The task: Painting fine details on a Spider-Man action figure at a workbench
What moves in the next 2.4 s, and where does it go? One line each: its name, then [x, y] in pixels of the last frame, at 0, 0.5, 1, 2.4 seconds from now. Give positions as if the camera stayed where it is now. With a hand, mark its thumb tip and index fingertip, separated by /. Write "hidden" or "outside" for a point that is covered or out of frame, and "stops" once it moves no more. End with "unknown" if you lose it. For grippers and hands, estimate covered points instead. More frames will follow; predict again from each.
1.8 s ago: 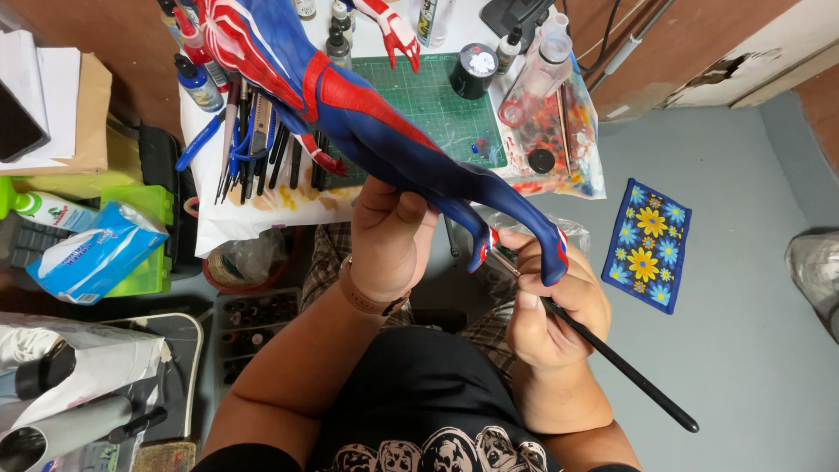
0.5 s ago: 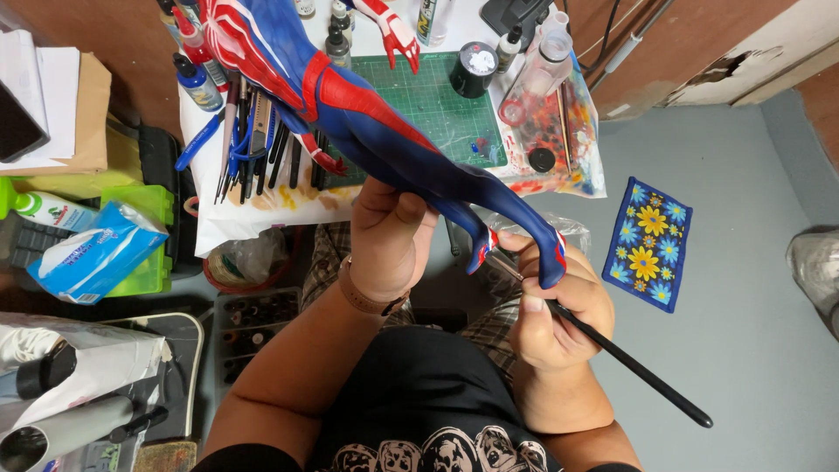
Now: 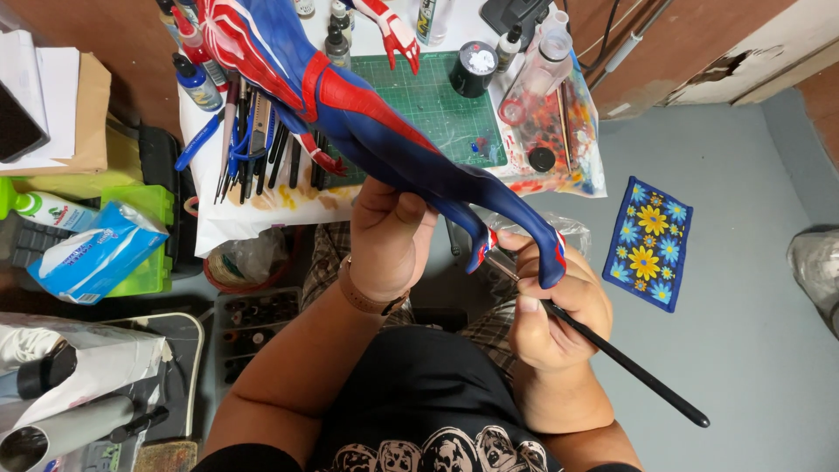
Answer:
red and blue Spider-Man figure: [337, 104] [337, 101] [296, 87] [308, 91]
long black paintbrush: [598, 341] [607, 339] [531, 164] [572, 300]
left hand: [409, 195]/[423, 169] [410, 191]/[424, 163] [365, 164]/[378, 137] [377, 169]/[392, 149]
right hand: [520, 291]/[520, 290] [525, 291]/[525, 288] [500, 158]/[498, 156] [502, 265]/[506, 258]

